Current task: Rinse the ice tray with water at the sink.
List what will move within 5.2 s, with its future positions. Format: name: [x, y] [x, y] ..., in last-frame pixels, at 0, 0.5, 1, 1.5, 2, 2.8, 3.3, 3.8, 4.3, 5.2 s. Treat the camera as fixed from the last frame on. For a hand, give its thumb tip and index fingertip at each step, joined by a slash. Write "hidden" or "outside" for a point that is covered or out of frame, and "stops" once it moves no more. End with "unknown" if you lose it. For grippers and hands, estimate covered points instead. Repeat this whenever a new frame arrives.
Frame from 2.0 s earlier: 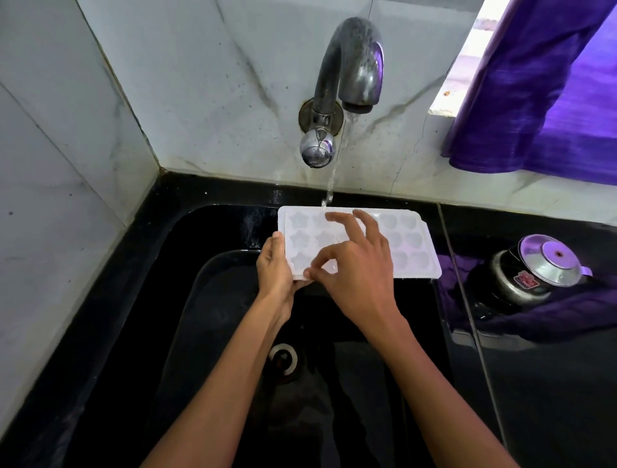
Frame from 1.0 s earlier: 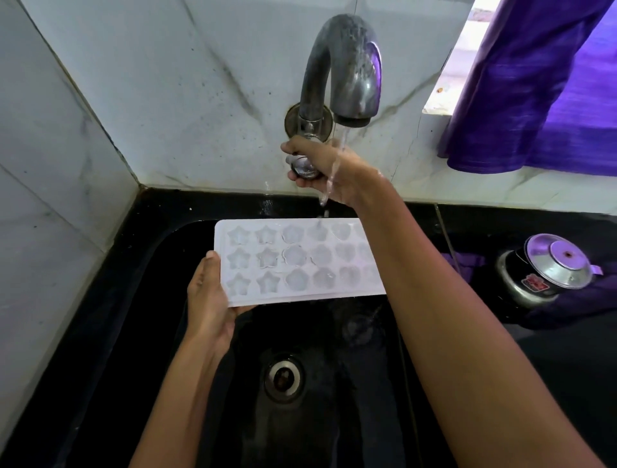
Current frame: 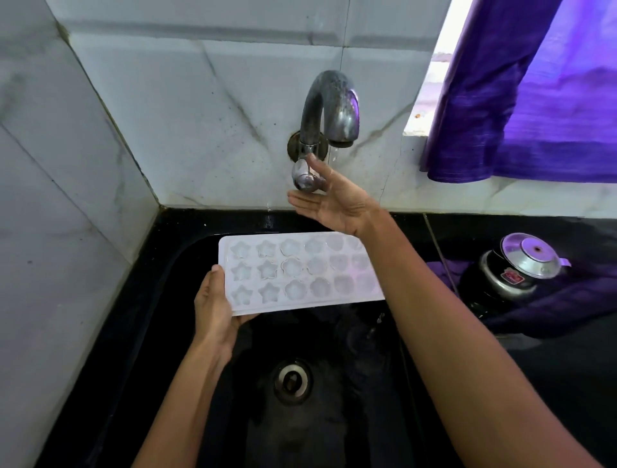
white ice tray: [306, 271] [307, 303] [318, 354] [316, 400] [319, 404] [314, 432] [301, 429] [327, 458] outside outside
left hand: [218, 265]/[238, 263] [216, 297]/[241, 290] [240, 347]/[257, 353] [247, 392]/[260, 394] [230, 407]/[239, 410] [199, 437]/[211, 443] [185, 436]/[199, 435] outside outside [560, 423]/[533, 382]
right hand: [301, 162]/[295, 178] [384, 291]/[377, 276] [398, 366]/[382, 326] [394, 416]/[381, 390] [391, 409]/[403, 405] [427, 435]/[432, 454] [411, 439]/[418, 465] [449, 461]/outside outside outside

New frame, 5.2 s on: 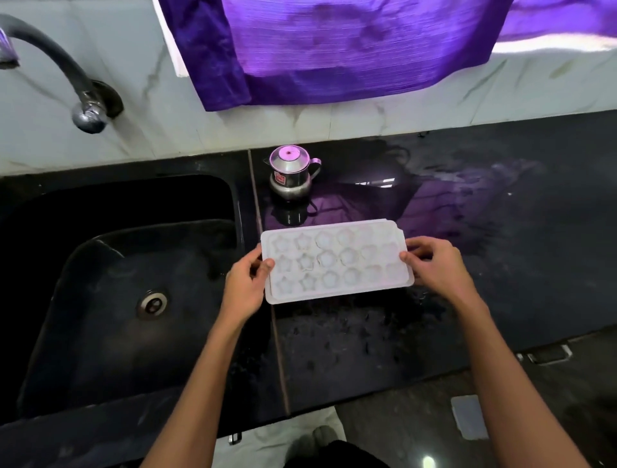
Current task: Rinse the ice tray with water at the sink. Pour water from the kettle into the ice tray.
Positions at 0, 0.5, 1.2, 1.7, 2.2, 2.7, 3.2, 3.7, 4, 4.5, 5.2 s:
small steel kettle with lid: [290, 172] [290, 172] [290, 172] [291, 170] [291, 171] [332, 169] [428, 201] [446, 218] stops
left hand: [271, 257]/[268, 240] [291, 265]/[285, 255] [262, 219]/[260, 222] [303, 165]/[274, 171] [305, 172]/[285, 167] [345, 172]/[325, 158] [441, 199]/[418, 192] [451, 215]/[438, 215] [446, 216]/[437, 217] [448, 215]/[437, 215] [452, 216]/[439, 212]
right hand: [400, 253]/[400, 245] [405, 251]/[403, 246] [388, 204]/[388, 200] [315, 150]/[313, 160] [306, 162]/[317, 166] [351, 160]/[363, 167] [450, 188]/[465, 194] [463, 200]/[474, 209] [460, 198]/[469, 209] [459, 194]/[471, 205] [464, 199]/[473, 207]

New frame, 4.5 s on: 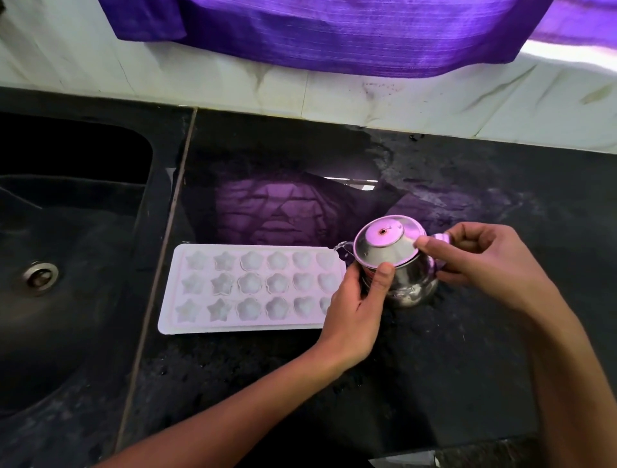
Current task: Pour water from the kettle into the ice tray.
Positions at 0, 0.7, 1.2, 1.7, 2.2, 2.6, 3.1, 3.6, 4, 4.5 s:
small steel kettle with lid: [395, 260] [397, 258] [399, 272] [402, 276] [406, 277] [404, 275] [404, 292] [409, 300] [412, 301] [415, 296]
left hand: [393, 264]/[389, 253] [398, 267]/[391, 250] [397, 286]/[389, 260] [398, 290]/[391, 265] [401, 291]/[396, 268] [404, 294]/[393, 262] [406, 308]/[399, 283] [407, 315]/[399, 293] [410, 316]/[402, 292] [422, 316]/[407, 287]
right hand: [416, 238]/[430, 254] [422, 245]/[433, 257] [417, 255]/[433, 267] [422, 262]/[435, 271] [427, 259]/[439, 270] [443, 245]/[450, 272] [433, 261]/[444, 287] [433, 268]/[446, 288] [436, 268]/[450, 290] [446, 262]/[455, 288]

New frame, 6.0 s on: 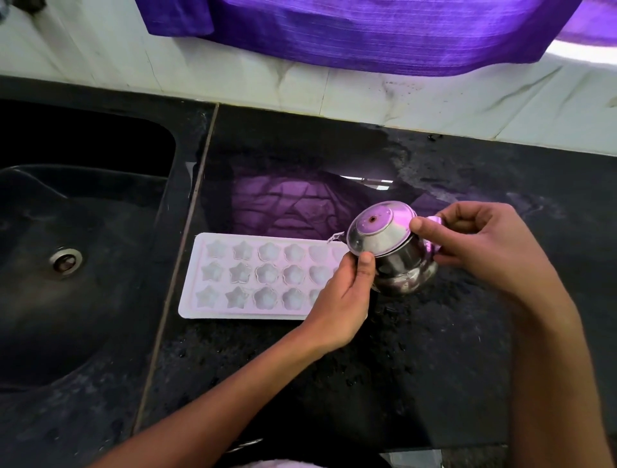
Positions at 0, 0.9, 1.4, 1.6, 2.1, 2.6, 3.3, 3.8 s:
small steel kettle with lid: [391, 247] [391, 262] [390, 280] [391, 279] [393, 277] [389, 288] [398, 315] [398, 313]
left hand: [370, 250]/[379, 242] [369, 276]/[374, 261] [366, 310]/[374, 279] [364, 305]/[374, 280] [365, 302]/[375, 276] [375, 333]/[371, 272] [380, 359]/[388, 309] [379, 361]/[386, 306]
right hand: [411, 224]/[419, 233] [432, 252]/[433, 254] [418, 262]/[426, 266] [417, 261]/[426, 262] [424, 262]/[428, 261] [429, 280]/[435, 285] [425, 304]/[437, 298] [428, 301]/[438, 297]

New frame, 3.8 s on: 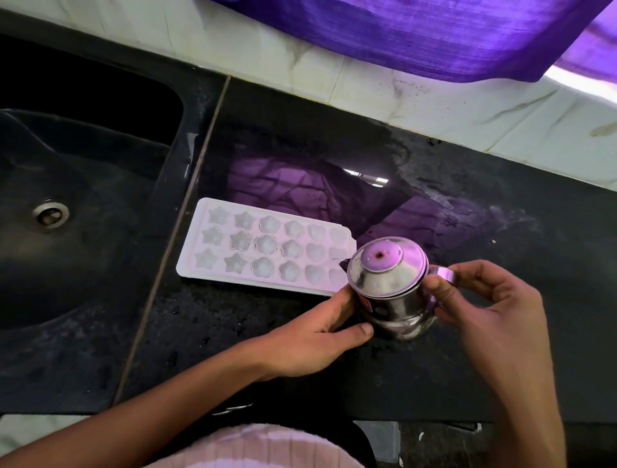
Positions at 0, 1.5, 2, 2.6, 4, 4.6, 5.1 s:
small steel kettle with lid: [392, 287] [357, 225] [359, 224] [365, 222] [368, 242] [370, 258] [370, 258]
left hand: [368, 332]/[380, 281] [342, 268]/[340, 226] [344, 268]/[341, 226] [349, 274]/[336, 215] [362, 305]/[344, 233] [369, 331]/[347, 254] [363, 329]/[345, 255]
right hand: [423, 276]/[432, 273] [384, 200]/[390, 201] [386, 197]/[392, 197] [406, 203]/[406, 204] [398, 222]/[406, 219] [394, 233]/[404, 231] [396, 234]/[403, 229]

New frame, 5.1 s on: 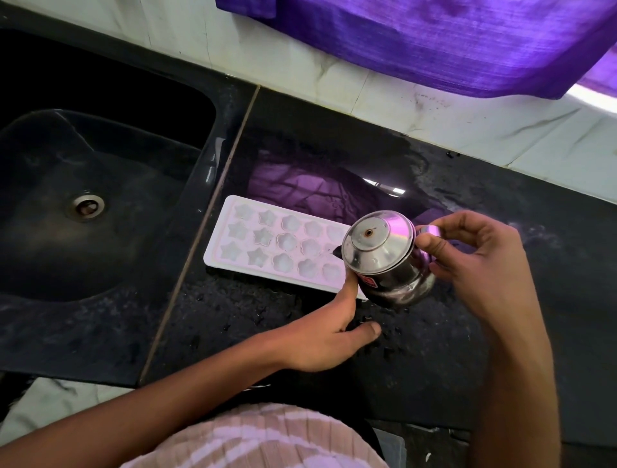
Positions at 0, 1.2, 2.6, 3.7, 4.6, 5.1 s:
small steel kettle with lid: [388, 257] [358, 213] [354, 221] [357, 218] [354, 234] [357, 233]
left hand: [377, 326]/[362, 255] [357, 273]/[336, 214] [359, 286]/[329, 223] [363, 284]/[329, 215] [369, 312]/[330, 243] [376, 310]/[329, 235]
right hand: [414, 234]/[421, 230] [377, 180]/[385, 181] [377, 188]/[378, 183] [386, 190]/[385, 188] [372, 195]/[369, 194] [380, 193]/[377, 194]

